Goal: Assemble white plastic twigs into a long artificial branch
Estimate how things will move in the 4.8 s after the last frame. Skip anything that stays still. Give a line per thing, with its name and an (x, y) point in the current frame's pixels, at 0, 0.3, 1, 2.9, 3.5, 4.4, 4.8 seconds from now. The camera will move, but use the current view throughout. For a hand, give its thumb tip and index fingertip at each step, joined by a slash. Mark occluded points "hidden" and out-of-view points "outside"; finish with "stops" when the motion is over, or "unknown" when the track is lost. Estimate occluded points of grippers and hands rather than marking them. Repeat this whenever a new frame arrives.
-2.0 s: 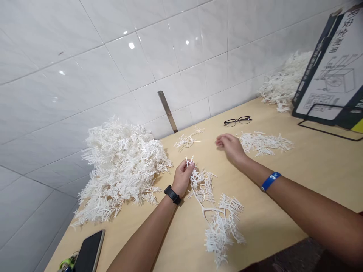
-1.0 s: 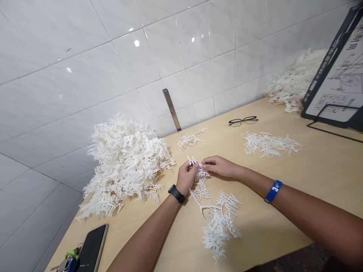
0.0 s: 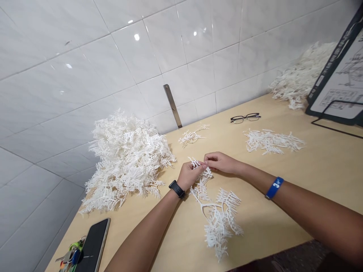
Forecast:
right hand: (202, 164)/(208, 167) (201, 167)/(207, 170) (203, 166)/(202, 169) (232, 132)/(226, 131) (204, 169)/(210, 172) (215, 151)/(223, 155) (203, 169)/(211, 173)

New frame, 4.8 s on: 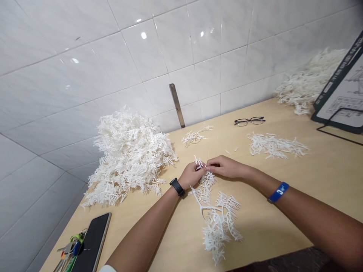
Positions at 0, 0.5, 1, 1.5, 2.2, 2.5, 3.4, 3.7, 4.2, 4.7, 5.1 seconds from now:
white plastic branch: (215, 209) (215, 210) (215, 210) (214, 209) (214, 212) (217, 216) (214, 212) (214, 213) (216, 216) stops
right hand: (205, 169)/(213, 174) (210, 173)/(215, 175) (206, 172)/(217, 175) (206, 172)/(216, 175) (205, 169)/(213, 174) (212, 154)/(225, 158) (205, 168)/(212, 175) (204, 170)/(215, 176) (206, 170)/(215, 176) (206, 170)/(215, 178) (206, 167)/(213, 175)

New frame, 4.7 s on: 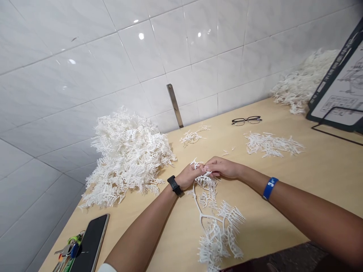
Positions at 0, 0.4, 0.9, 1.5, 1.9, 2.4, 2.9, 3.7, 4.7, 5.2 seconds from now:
white plastic branch: (214, 217) (214, 217) (215, 217) (215, 216) (214, 217) (215, 216) (215, 216) (213, 214) (209, 208) (210, 208)
left hand: (208, 170)/(198, 174) (206, 169)/(200, 174) (205, 166)/(201, 172) (209, 169)/(205, 175) (209, 171)/(204, 177) (205, 169)/(198, 174) (202, 165)/(198, 171) (195, 162)/(191, 167) (189, 157)/(185, 162) (195, 157)/(193, 164)
right hand: (204, 169)/(213, 177) (203, 166)/(210, 175) (214, 150)/(225, 158) (204, 170)/(215, 176) (205, 177)/(217, 179) (204, 164)/(215, 168) (212, 149)/(225, 156) (209, 157)/(218, 165) unknown

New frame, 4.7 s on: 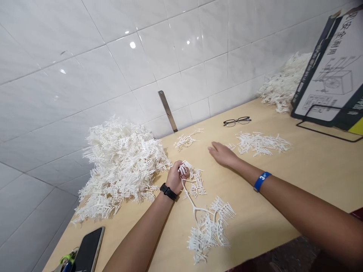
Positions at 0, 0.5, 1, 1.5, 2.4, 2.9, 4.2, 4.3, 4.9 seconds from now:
left hand: (183, 161)/(180, 167) (189, 161)/(187, 168) (199, 165)/(197, 173) (197, 165)/(194, 174) (197, 165)/(193, 169) stops

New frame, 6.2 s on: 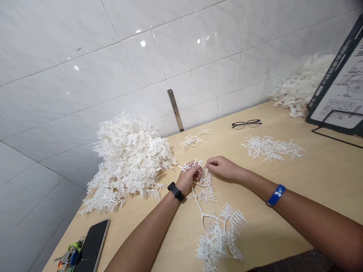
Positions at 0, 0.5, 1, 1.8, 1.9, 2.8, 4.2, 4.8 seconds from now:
left hand: (201, 165)/(199, 171) (202, 164)/(202, 172) (206, 168)/(202, 175) (199, 166)/(196, 173) (199, 165)/(197, 172) (204, 167)/(201, 173) (202, 166)/(197, 172) (205, 172)/(197, 179)
right hand: (206, 166)/(215, 171) (202, 165)/(210, 173) (204, 172)/(209, 176) (211, 158)/(219, 162) (217, 151)/(225, 156) (202, 168)/(209, 175) (206, 162)/(214, 169) (204, 172)/(213, 177)

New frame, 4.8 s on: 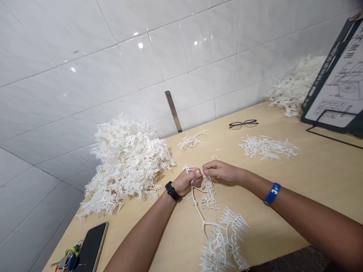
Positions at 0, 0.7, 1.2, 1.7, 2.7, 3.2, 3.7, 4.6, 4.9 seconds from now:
white plastic branch: (216, 221) (214, 219) (214, 220) (214, 217) (213, 212) stops
left hand: (202, 173)/(195, 179) (199, 167)/(194, 173) (200, 167)/(196, 173) (195, 163)/(197, 162) (193, 162)/(195, 159) (194, 162)/(197, 161) (194, 162)/(195, 162) (205, 168)/(202, 167) (203, 169)/(202, 174)
right hand: (202, 172)/(211, 178) (202, 164)/(195, 159) (226, 146)/(227, 140) (204, 182)/(201, 177) (194, 193)/(194, 199) (221, 154)/(221, 155) (205, 179)/(197, 176) (204, 162)/(205, 165) (201, 167)/(203, 169)

